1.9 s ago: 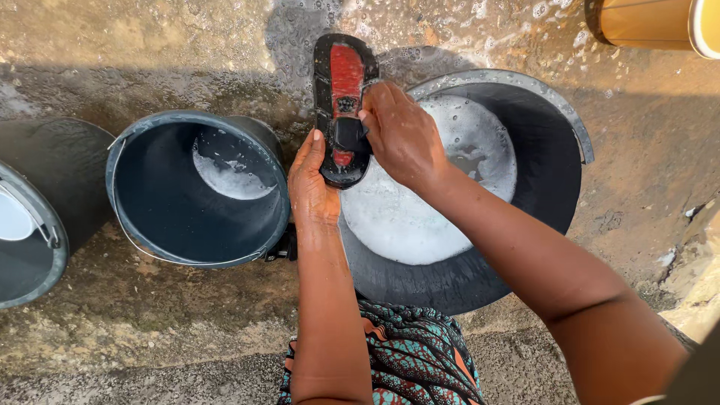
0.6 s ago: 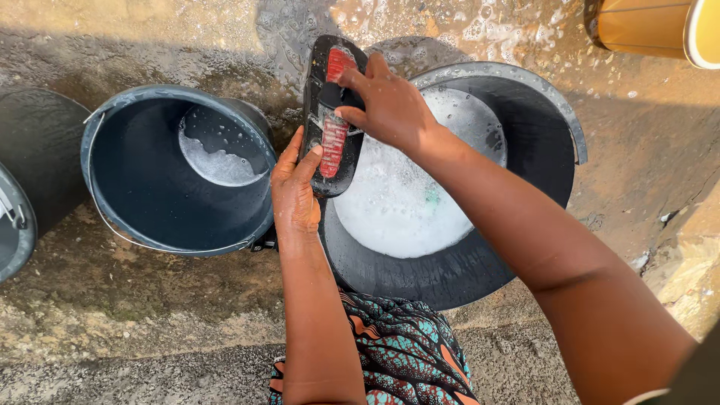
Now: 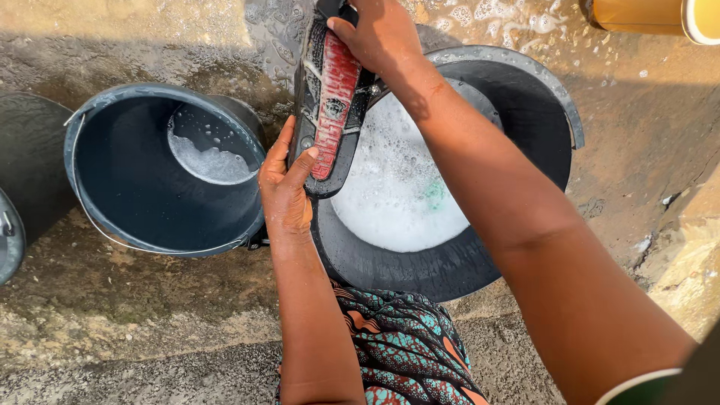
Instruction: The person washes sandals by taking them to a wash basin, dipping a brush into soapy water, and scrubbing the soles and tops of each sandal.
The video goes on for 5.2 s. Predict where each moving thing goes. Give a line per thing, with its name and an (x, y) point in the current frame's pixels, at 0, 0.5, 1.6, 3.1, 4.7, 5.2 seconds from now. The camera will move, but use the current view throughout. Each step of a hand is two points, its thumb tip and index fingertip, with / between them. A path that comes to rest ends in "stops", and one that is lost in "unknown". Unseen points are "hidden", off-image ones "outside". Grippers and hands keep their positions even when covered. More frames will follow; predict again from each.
black sandal with red sole: (333, 99) (323, 110) (318, 126) (317, 125) (323, 126) (328, 124)
black scrubbing brush: (335, 11) (335, 83) hidden (319, 150) (344, 90) (313, 136)
left hand: (317, 151)/(293, 119) (321, 155)/(291, 126) (315, 165)/(285, 142) (291, 166)/(285, 141) (327, 178)/(294, 140) (325, 182)/(293, 144)
right hand: (328, 27)/outside (340, 98)/(350, 66) (460, 134)/(444, 142) (317, 175)/(328, 129) (338, 91)/(360, 62) (312, 146)/(326, 102)

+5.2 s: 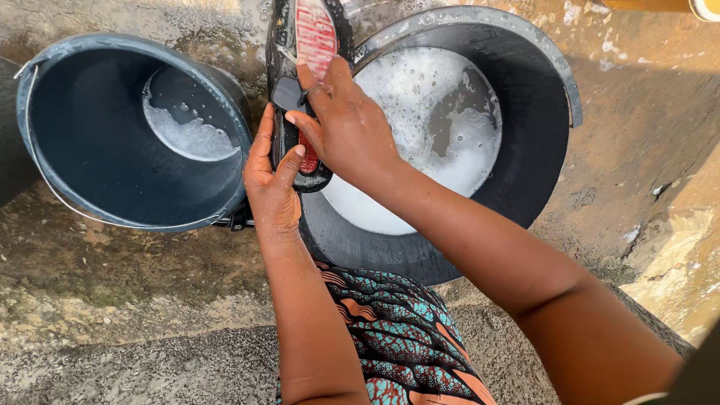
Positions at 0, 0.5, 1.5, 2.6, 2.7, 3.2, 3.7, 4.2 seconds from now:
black sandal with red sole: (312, 84) (328, 96) (338, 92) (315, 77) (322, 85) (376, 141) (415, 200) (424, 189)
black scrubbing brush: (295, 96) (404, 44) (355, 156) (337, 156) (346, 137) (384, 207) (440, 153) (464, 150)
left hand: (308, 148)/(274, 107) (324, 152)/(284, 110) (322, 137)/(300, 104) (304, 134)/(284, 107) (317, 138)/(292, 109) (388, 213)/(337, 170) (401, 246)/(378, 198) (428, 240)/(431, 195)
right hand: (294, 107)/(309, 57) (428, 49)/(416, 54) (366, 177)/(364, 130) (341, 163)/(355, 116) (347, 150)/(360, 105) (388, 223)/(393, 188) (430, 174)/(439, 147) (440, 152)/(451, 147)

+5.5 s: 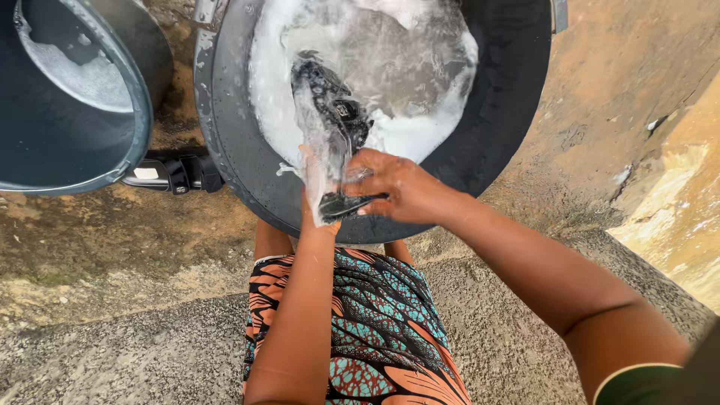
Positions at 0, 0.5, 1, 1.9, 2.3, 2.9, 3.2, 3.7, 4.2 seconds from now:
black sandal with red sole: (331, 124) (367, 136) (384, 150) (381, 146) (382, 134) (303, 121) (321, 108) (322, 103) (325, 128)
black scrubbing brush: (347, 205) (350, 115) (383, 91) (382, 81) (388, 44) (381, 105) (350, 157) (351, 165) (346, 162)
left hand: (313, 151)/(325, 144) (377, 180)/(358, 146) (376, 182)/(367, 151) (371, 181)/(365, 158) (366, 180)/(365, 156) (280, 157)/(314, 140) (299, 149)/(319, 135) (315, 144)/(338, 136) (311, 142)/(337, 139)
right hand: (366, 206)/(344, 184) (362, 129)/(355, 88) (383, 111)/(371, 72) (382, 116)/(370, 85) (388, 61)/(399, 41) (395, 99)/(381, 105) (354, 186)/(352, 157) (356, 175)/(365, 148) (349, 184)/(356, 142)

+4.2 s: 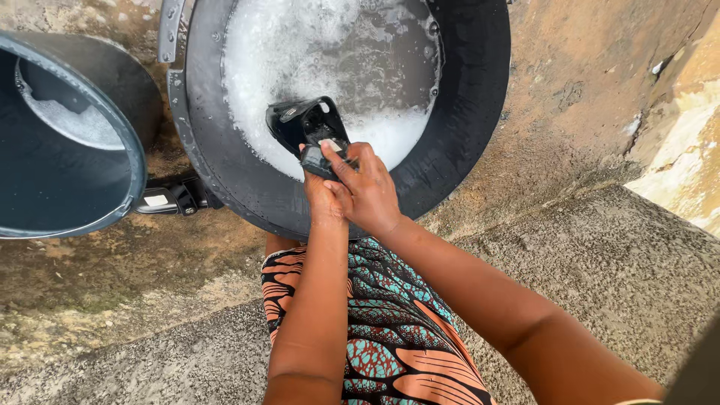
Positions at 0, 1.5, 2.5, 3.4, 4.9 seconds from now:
black sandal with red sole: (308, 129) (303, 128) (315, 98) (345, 135) (324, 80)
black scrubbing brush: (324, 163) (336, 170) (335, 190) (338, 72) hidden
left hand: (297, 145)/(322, 138) (323, 153)/(329, 146) (327, 167)/(307, 137) (344, 184)/(337, 154) (344, 148)/(302, 114)
right hand: (331, 183)/(329, 143) (353, 189)/(337, 157) (343, 196)/(350, 191) (336, 76)/(352, 36) (330, 128)/(331, 115)

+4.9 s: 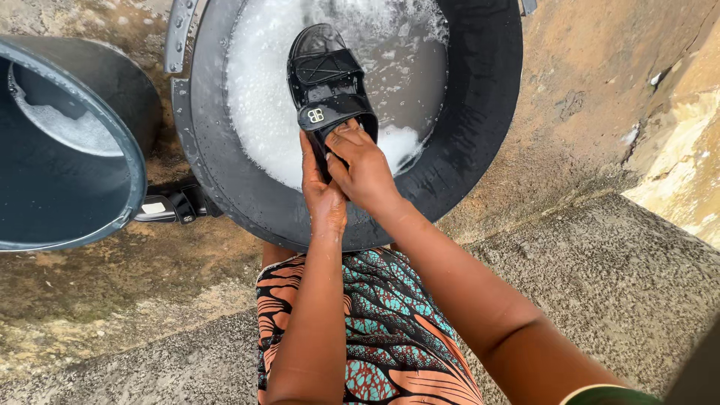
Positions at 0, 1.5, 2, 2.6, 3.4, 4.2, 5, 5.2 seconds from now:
black sandal with red sole: (330, 99) (295, 132) (284, 139) (296, 134) (308, 147) (263, 138) (279, 140) (274, 145)
left hand: (349, 167)/(307, 132) (295, 171)/(286, 155) (298, 174)/(264, 162) (303, 173)/(276, 152) (302, 175)/(297, 166) (266, 173)/(274, 162) (279, 173)/(291, 165) (285, 172)/(300, 158)
right hand: (336, 148)/(338, 135) (359, 148)/(362, 138) (387, 110)/(389, 112) (346, 161)/(328, 131) (364, 171)/(337, 149) (357, 132)/(349, 121) (395, 112)/(402, 110) (382, 108)/(383, 105)

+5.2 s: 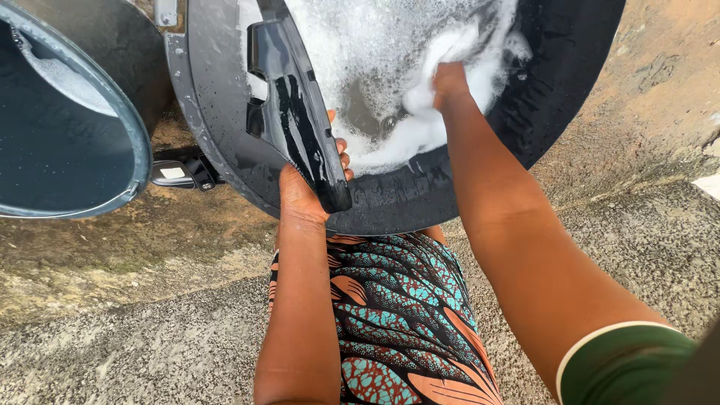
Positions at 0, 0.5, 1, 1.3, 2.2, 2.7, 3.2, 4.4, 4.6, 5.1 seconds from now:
black sandal with red sole: (295, 107) (347, 105) (384, 128) (381, 124) (347, 73) (350, 79) (347, 84) (391, 105) (376, 101) (388, 102)
black scrubbing brush: (450, 75) (408, 123) (381, 47) (363, 54) (351, 137) (367, 163) (366, 191) (429, 96) (393, 94) (434, 62)
left hand: (305, 139)/(324, 123) (348, 134)/(367, 130) (362, 140)/(380, 138) (363, 141)/(381, 141) (340, 122)/(363, 113) (338, 122)/(360, 117) (336, 125)/(360, 118) (362, 133)/(361, 132) (357, 130)/(355, 129) (370, 150)/(338, 129)
right hand: (424, 62)/(426, 58) (392, 125)/(398, 61) (375, 100)/(356, 32) (366, 125)/(331, 72) (347, 154)/(353, 97) (361, 164)/(370, 116) (355, 191)/(359, 145) (401, 111)/(432, 56) (385, 117)/(407, 62) (405, 78)/(431, 20)

